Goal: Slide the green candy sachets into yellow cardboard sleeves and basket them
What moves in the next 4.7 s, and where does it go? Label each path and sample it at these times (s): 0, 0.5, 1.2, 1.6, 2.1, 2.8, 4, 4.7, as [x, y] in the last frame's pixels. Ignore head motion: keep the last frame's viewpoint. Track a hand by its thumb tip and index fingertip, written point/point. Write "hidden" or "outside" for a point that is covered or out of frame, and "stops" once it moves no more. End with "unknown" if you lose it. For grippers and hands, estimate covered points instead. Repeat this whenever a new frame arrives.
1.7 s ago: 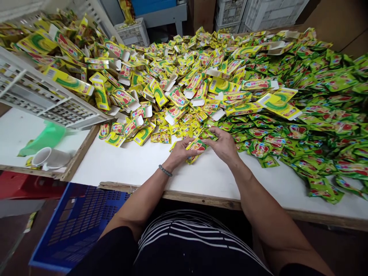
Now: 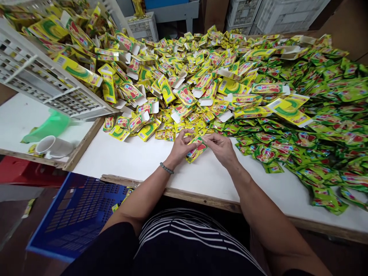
yellow cardboard sleeve: [195, 150] [196, 150] [128, 189] hidden hidden hidden hidden hidden
yellow cardboard sleeve: [182, 112] [182, 112] [182, 112] [182, 112] [182, 112] [182, 112] [183, 113] [196, 133]
small yellow sachet: hidden hidden [182, 149] [179, 151] [205, 149] [221, 131] [215, 132] [208, 139]
green candy sachet: hidden hidden hidden hidden [201, 124] [209, 132] [222, 131] [215, 136]
left hand: [203, 144]/[192, 134] [201, 142]/[195, 135] [147, 183]/[148, 180] [164, 144]/[164, 146] [205, 128]/[202, 127] [212, 133]/[209, 128] [181, 120]/[179, 113] [200, 137]/[189, 137]
right hand: [203, 140]/[202, 142] [204, 142]/[203, 142] [210, 135]/[206, 135] [180, 154]/[177, 154] [200, 146]/[206, 145] [220, 126]/[222, 128] [210, 133]/[208, 132] [199, 141]/[198, 137]

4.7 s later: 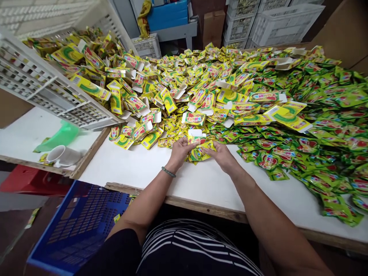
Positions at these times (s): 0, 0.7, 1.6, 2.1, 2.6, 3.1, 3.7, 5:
yellow cardboard sleeve: [197, 140] [203, 157] [200, 158] [197, 151] [197, 156] [199, 157] [198, 156] [108, 212]
left hand: [201, 144]/[191, 144] [207, 151]/[205, 152] [205, 148]/[202, 149] [198, 140]/[195, 136] unknown
right hand: [200, 149]/[199, 144] [208, 145]/[212, 146] [204, 144]/[204, 153] [204, 145]/[205, 137] [203, 145]/[201, 144] [204, 146]/[205, 146] [206, 149]/[204, 148] [226, 138]/[221, 138]

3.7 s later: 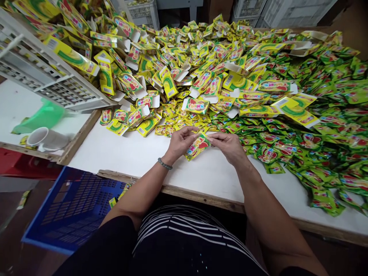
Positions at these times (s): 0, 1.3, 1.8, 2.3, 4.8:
yellow cardboard sleeve: [197, 146] [100, 200] hidden hidden hidden
green candy sachet: hidden [224, 130] [206, 144] [213, 134] [212, 136]
left hand: [203, 136]/[200, 132] [121, 176]/[120, 173] [191, 149]/[186, 140] [211, 137]/[198, 133] [211, 151]/[210, 137]
right hand: [206, 140]/[205, 138] [228, 129]/[222, 128] [202, 143]/[201, 143] [210, 130]/[211, 129] [210, 133]/[212, 130]

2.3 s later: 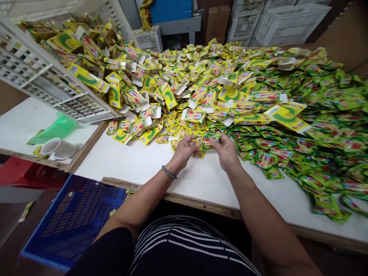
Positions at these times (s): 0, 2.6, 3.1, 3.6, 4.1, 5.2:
left hand: [207, 144]/[196, 140] [209, 157]/[207, 144] [207, 159]/[202, 152] [204, 149]/[196, 139] [202, 150]/[194, 141] [201, 149]/[200, 144]
right hand: [207, 138]/[209, 136] [207, 140]/[209, 138] [206, 145]/[205, 144] [203, 144]/[203, 140] [200, 146]/[199, 141] [202, 149]/[204, 146]

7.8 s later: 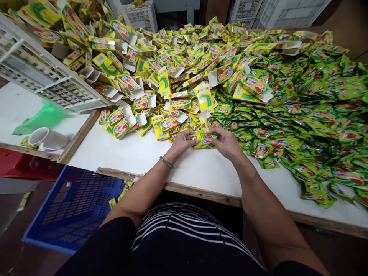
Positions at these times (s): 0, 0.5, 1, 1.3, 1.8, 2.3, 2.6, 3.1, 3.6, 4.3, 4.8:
yellow cardboard sleeve: [208, 123] [208, 123] [203, 128] [198, 131] [204, 141] [203, 143] [201, 143] [198, 139] [195, 139] [199, 144] [193, 139]
green candy sachet: [205, 139] [205, 137] [222, 127] [215, 130] [219, 132] [211, 132] hidden hidden hidden hidden hidden
left hand: [205, 142]/[197, 137] [205, 142]/[198, 136] [199, 128]/[191, 130] [201, 129]/[195, 129] [204, 137]/[201, 134] [206, 137]/[203, 135] [209, 144]/[204, 136] [205, 136]/[196, 129] [203, 133]/[196, 128] [205, 137]/[198, 130] [197, 129]/[194, 125]
right hand: [207, 138]/[208, 135] [202, 136]/[205, 132] [213, 127]/[218, 124] [208, 129]/[210, 125] [213, 131]/[214, 129] [207, 132]/[215, 138] [208, 132]/[209, 131] [204, 132]/[205, 125] [200, 133]/[200, 128] [205, 137]/[204, 136] [199, 136]/[198, 128]

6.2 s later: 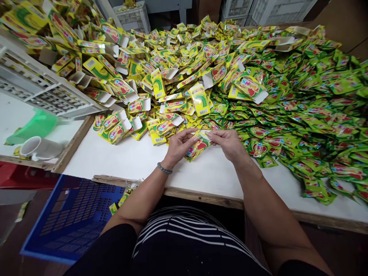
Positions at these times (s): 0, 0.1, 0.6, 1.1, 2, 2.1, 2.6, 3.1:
right hand: [205, 134]/[204, 137] [206, 133]/[204, 136] [205, 136]/[203, 140] [203, 138]/[196, 134] [203, 138]/[198, 138] [203, 138]/[198, 138] [204, 141]/[197, 143] [207, 136]/[203, 134]

